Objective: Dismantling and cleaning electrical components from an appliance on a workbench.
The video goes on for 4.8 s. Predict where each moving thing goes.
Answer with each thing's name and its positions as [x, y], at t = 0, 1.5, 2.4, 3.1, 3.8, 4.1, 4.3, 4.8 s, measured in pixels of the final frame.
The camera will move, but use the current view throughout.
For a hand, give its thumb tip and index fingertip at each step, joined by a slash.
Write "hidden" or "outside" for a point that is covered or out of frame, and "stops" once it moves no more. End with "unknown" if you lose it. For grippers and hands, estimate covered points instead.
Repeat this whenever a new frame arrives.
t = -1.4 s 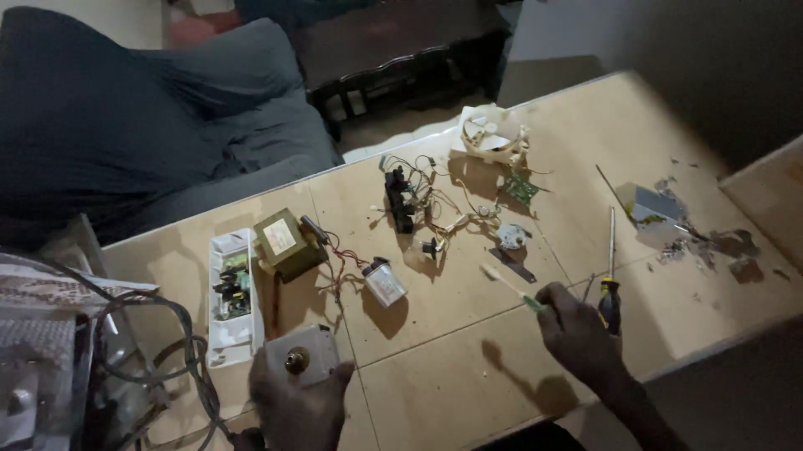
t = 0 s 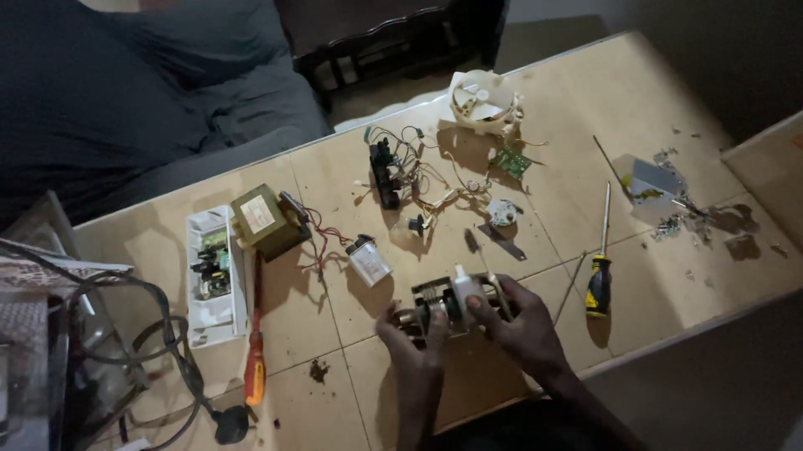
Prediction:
boxy metal magnetron: [447, 306] [449, 278] [449, 305] [461, 295] [459, 294] [461, 297] [458, 303] [458, 294]
white and green toothbrush: [491, 278] [501, 230] [479, 274] [494, 286] [502, 305] [505, 314] [494, 323] [498, 320]
left hand: [435, 312]/[405, 301] [425, 316]/[401, 275] [436, 328]/[417, 302] [470, 328]/[441, 276] [449, 318]/[436, 283] [460, 332]/[439, 276] stops
right hand: [472, 299]/[476, 292] [490, 266]/[495, 234] [478, 292]/[485, 276] [510, 320]/[502, 286] [514, 338]/[505, 310] [520, 348]/[511, 315] [515, 356]/[504, 313] [519, 344]/[508, 311]

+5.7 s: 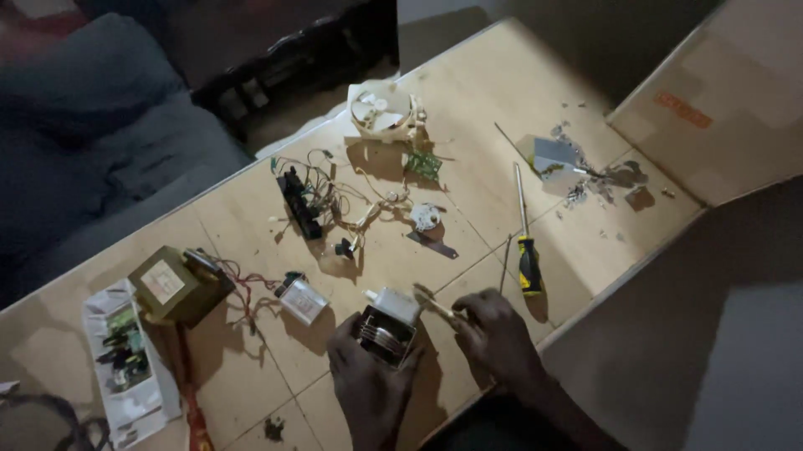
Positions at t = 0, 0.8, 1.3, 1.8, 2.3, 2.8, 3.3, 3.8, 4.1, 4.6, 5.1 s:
boxy metal magnetron: [388, 327] [403, 323] stops
white and green toothbrush: [454, 318] [461, 333] [461, 333] [461, 333] [461, 333] [461, 333] hidden hidden hidden hidden hidden
flat metal blade: [433, 244] [424, 241] [425, 244] [429, 249] [446, 272] [435, 331] [419, 319] [428, 331] [414, 321] [438, 314] [433, 321]
left hand: [415, 353]/[355, 320] [438, 355]/[377, 301] [426, 349]/[379, 301] [428, 349]/[382, 300] [431, 350]/[382, 301] [423, 345]/[384, 303] stops
right hand: [456, 318]/[460, 304] [434, 251]/[447, 241] [438, 251]/[446, 233] [441, 259]/[450, 249] [454, 282]/[457, 268] [440, 340]/[447, 327] [427, 331]/[438, 326] [429, 334]/[441, 329] [423, 330]/[432, 323] [445, 315]/[446, 319] [436, 333]/[438, 315]

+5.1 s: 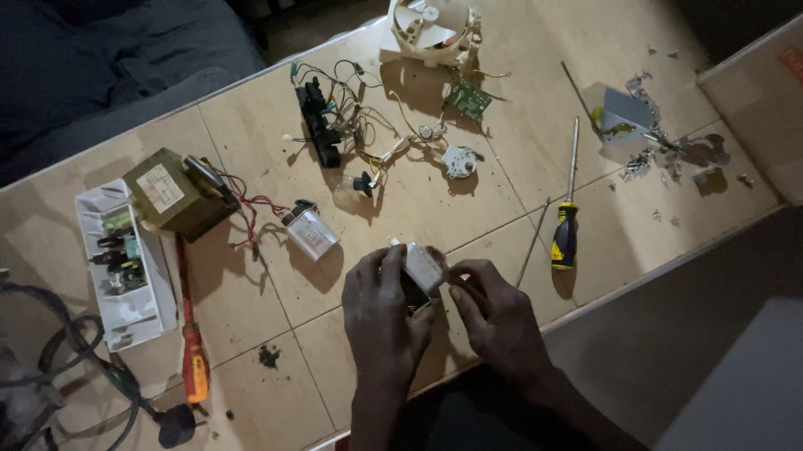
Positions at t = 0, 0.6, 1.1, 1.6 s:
flat metal blade: [452, 279] [435, 278] [431, 270] [438, 284]
right hand: [453, 293]/[458, 274] [436, 292]/[447, 285] [432, 287]/[444, 282] [433, 286]/[444, 277]

